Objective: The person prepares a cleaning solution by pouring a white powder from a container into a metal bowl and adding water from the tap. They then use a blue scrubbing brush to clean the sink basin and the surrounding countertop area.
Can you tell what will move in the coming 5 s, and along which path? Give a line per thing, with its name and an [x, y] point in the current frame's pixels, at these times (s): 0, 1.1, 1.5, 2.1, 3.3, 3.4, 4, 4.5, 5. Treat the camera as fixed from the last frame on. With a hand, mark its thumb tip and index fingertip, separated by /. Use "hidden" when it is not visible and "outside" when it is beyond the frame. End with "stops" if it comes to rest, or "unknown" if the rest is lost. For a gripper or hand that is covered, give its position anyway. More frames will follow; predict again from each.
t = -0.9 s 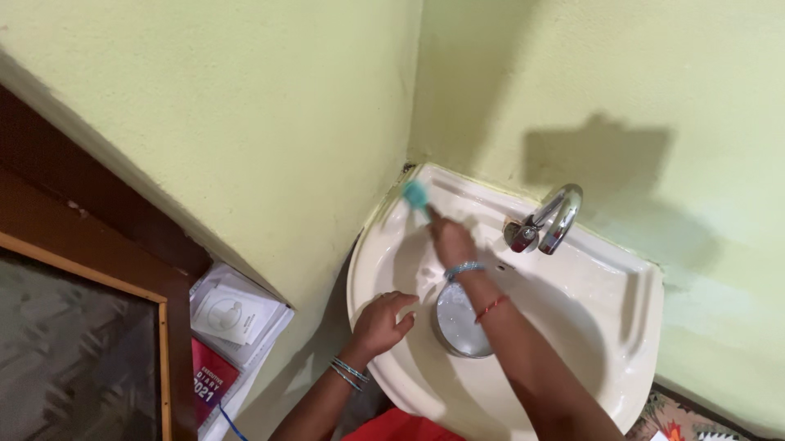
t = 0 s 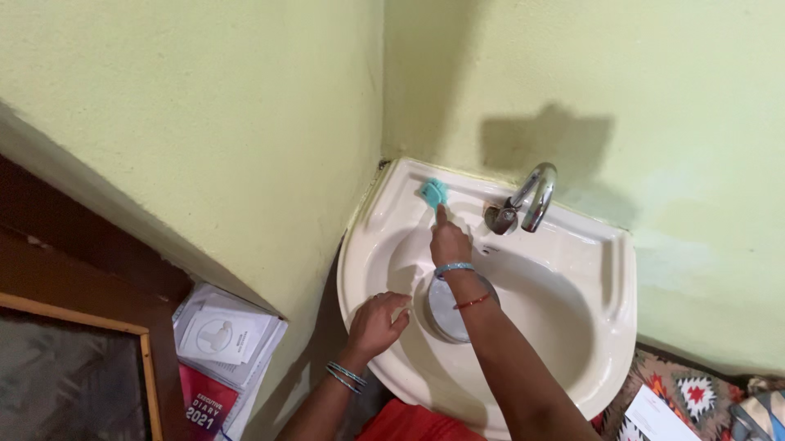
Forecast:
teal scrubbing brush: [435, 197] [476, 212] [403, 209] [428, 195] [390, 170] [372, 188] [397, 152] [381, 167] [472, 197]
right hand: [436, 228]/[443, 204] [471, 247]/[484, 221] [406, 238]/[413, 214] [424, 223]/[434, 200] [400, 182]/[397, 172] [387, 202]/[383, 190] [412, 161]/[407, 153] [392, 192]/[391, 179] [458, 231]/[476, 208]

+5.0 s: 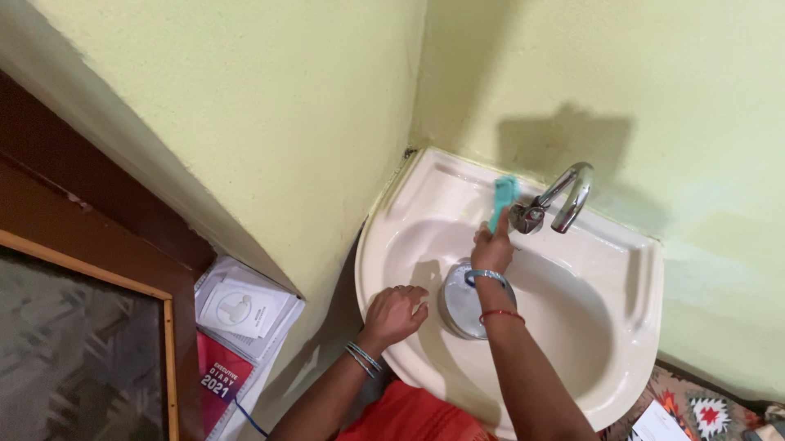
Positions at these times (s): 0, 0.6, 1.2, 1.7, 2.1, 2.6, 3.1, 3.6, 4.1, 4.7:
teal scrubbing brush: [503, 197] [454, 184] [434, 208] [515, 239] [474, 215] [595, 257] [556, 222] [557, 218] [555, 269] [487, 292]
left hand: [426, 305]/[424, 295] [425, 307]/[424, 297] [427, 310]/[426, 300] [425, 311]/[424, 300] [424, 310]/[424, 298] [423, 308]/[424, 299] [464, 314]/[460, 299] [460, 307]/[455, 294] [463, 304]/[457, 291] [453, 298]/[449, 283]
right hand: [485, 230]/[506, 208] [455, 209]/[461, 190] [442, 238]/[447, 211] [509, 280]/[524, 249] [472, 249]/[485, 222] [590, 289]/[601, 265] [568, 247]/[568, 228] [579, 239]/[574, 221] [582, 286]/[570, 269] [510, 300]/[499, 291]

